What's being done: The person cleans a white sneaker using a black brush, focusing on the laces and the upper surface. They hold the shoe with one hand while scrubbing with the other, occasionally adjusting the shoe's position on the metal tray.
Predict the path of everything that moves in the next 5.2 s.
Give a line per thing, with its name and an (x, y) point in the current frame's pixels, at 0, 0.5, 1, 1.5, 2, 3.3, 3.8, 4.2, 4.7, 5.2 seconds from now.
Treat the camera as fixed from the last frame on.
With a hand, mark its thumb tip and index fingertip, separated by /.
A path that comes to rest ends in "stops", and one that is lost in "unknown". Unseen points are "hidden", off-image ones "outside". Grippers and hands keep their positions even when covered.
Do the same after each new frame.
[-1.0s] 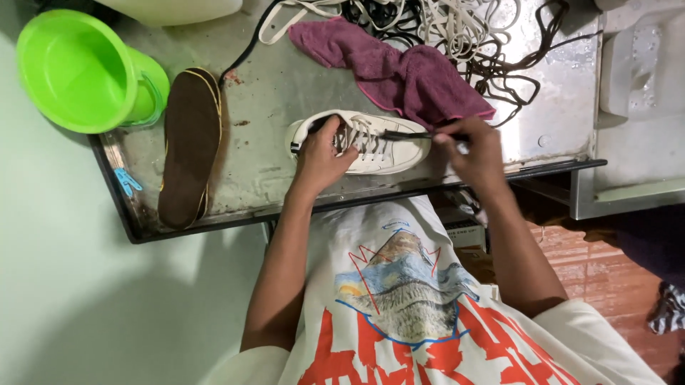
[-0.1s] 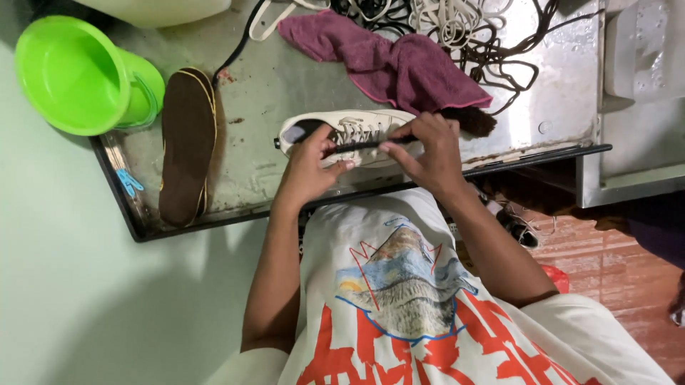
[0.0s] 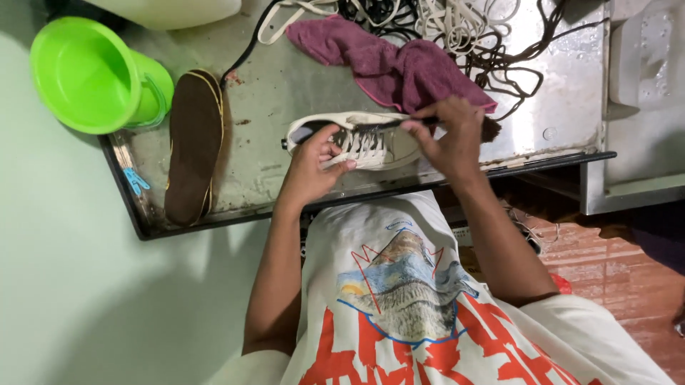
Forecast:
black brush: (412, 123) (410, 130) (407, 121) (432, 120) (428, 123) (408, 126) (421, 124) (400, 129) (396, 123) (396, 110)
left hand: (351, 167)/(337, 129) (353, 163)/(335, 121) (352, 165)/(334, 124) (345, 152)/(338, 134) (346, 160)/(344, 147) (344, 165)/(343, 126) (343, 152)/(343, 122) (347, 166)/(343, 124) (349, 172)/(346, 124) (349, 172)/(347, 122)
right hand: (403, 129)/(415, 124) (380, 140)/(392, 134) (389, 134)/(400, 126) (420, 119)/(432, 114) (409, 124)/(422, 118) (390, 136)/(402, 126) (406, 125)/(420, 117) (381, 140)/(389, 129) (375, 132)/(382, 118) (378, 124)/(387, 112)

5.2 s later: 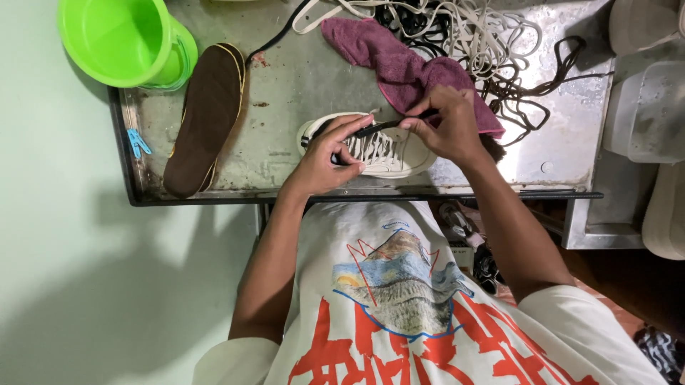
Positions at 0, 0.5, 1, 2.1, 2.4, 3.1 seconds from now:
black brush: (417, 119) (416, 133) (455, 118) (415, 139) stops
left hand: (364, 170)/(372, 120) (364, 171)/(370, 121) (362, 149)/(372, 121) (363, 162)/(371, 119) stops
right hand: (398, 129)/(408, 119) (395, 142)/(405, 131) (433, 121)/(444, 115) (394, 143)/(405, 139) (398, 148)/(408, 142) (394, 145)/(405, 140)

